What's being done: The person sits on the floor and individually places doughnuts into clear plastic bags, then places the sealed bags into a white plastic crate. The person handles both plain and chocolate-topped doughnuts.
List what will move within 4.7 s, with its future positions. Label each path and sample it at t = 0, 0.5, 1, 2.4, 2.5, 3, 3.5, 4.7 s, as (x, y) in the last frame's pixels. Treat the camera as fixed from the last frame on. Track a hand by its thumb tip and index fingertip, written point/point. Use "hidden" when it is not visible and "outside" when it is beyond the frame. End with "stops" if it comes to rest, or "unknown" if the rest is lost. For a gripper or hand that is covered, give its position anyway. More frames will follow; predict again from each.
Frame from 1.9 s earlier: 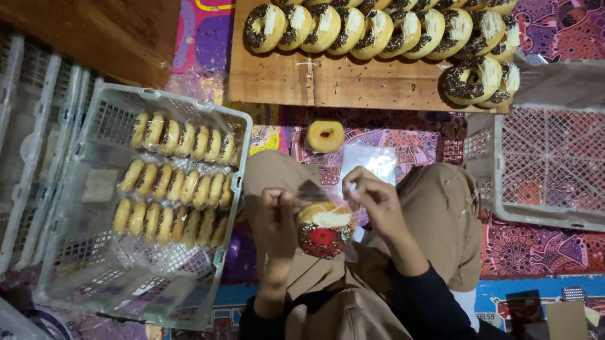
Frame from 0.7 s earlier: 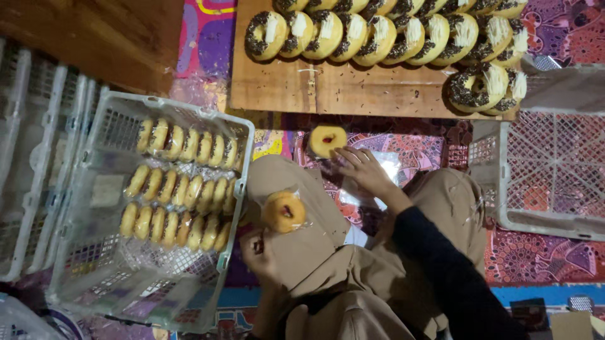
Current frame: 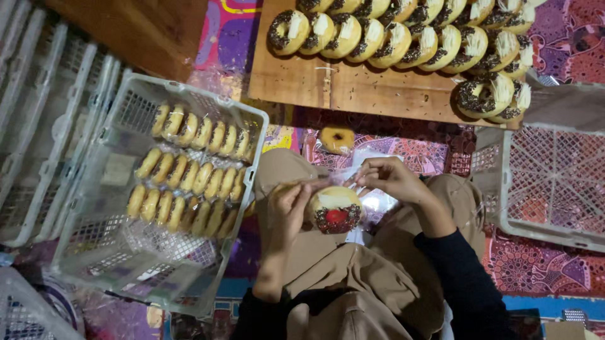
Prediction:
bagged pale doughnut with red label: (336, 210) (282, 176) (285, 211) (284, 204) (284, 204) (290, 196) (298, 193) (293, 196)
clear plastic bag with red logo: hidden hidden hidden hidden hidden hidden (371, 182) (399, 196)
left hand: (308, 185)/(311, 184) (264, 206)/(255, 215) (270, 231)/(269, 233) (268, 226)/(259, 224) (269, 227)/(256, 222) (313, 206)/(301, 185) (326, 206)/(305, 171) (387, 176)/(395, 163)
right hand: (361, 182)/(358, 183) (322, 187)/(319, 188) (310, 213)/(313, 213) (313, 211)/(318, 207) (313, 211)/(319, 207) (342, 198)/(342, 199) (379, 173)/(379, 168) (381, 229)/(393, 183)

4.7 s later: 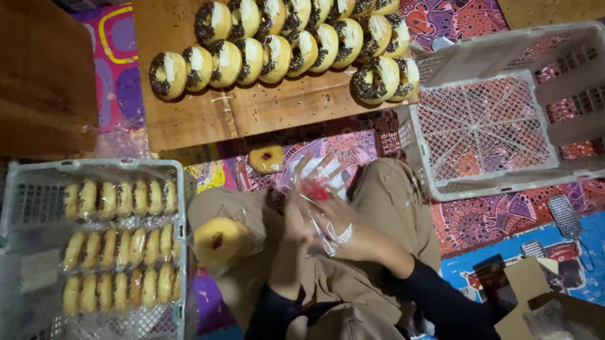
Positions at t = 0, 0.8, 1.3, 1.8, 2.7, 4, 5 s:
chocolate sprinkle and cheese doughnut: (374, 80) (372, 81) (319, 206) (285, 194) (339, 287) (379, 234) (395, 192)
clear plastic bag with red logo: (320, 203) (271, 184) (278, 188) (283, 192) (338, 285) (377, 237) (395, 193)
left hand: (304, 187)/(310, 170) (237, 180)/(264, 167) (246, 201)/(267, 166) (273, 204)/(284, 162) (323, 262)/(319, 267) (362, 199)/(366, 201) (369, 207)/(367, 206)
right hand: (310, 243)/(303, 196) (373, 105)/(384, 55) (316, 225)/(336, 190) (312, 224)/(320, 193) (327, 259)/(305, 242) (393, 230)/(383, 229) (429, 206)/(428, 207)

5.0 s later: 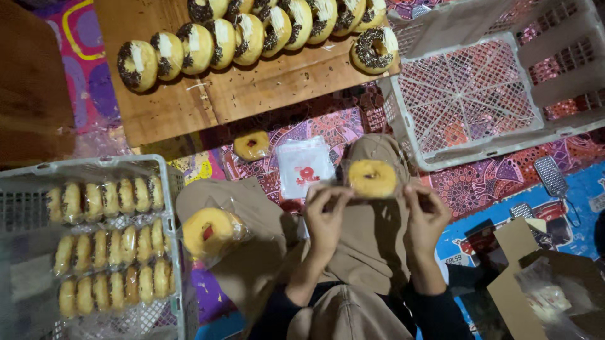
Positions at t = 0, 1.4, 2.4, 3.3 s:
bagged pale doughnut with red label: (208, 232) hidden hidden (239, 306)
bagged golden doughnut: (251, 144) (251, 144) hidden (224, 277)
chocolate sprinkle and cheese doughnut: (372, 178) (209, 250) (236, 170) (237, 324)
clear plastic bag with red logo: (372, 179) (209, 249) (235, 170) (237, 324)
left hand: (346, 196)/(345, 195) (193, 261)/(184, 254) (229, 169)/(224, 165) (256, 327)/(173, 314)
right hand: (407, 189)/(407, 190) (218, 250)/(233, 212) (238, 171)/(252, 157) (256, 318)/(217, 288)

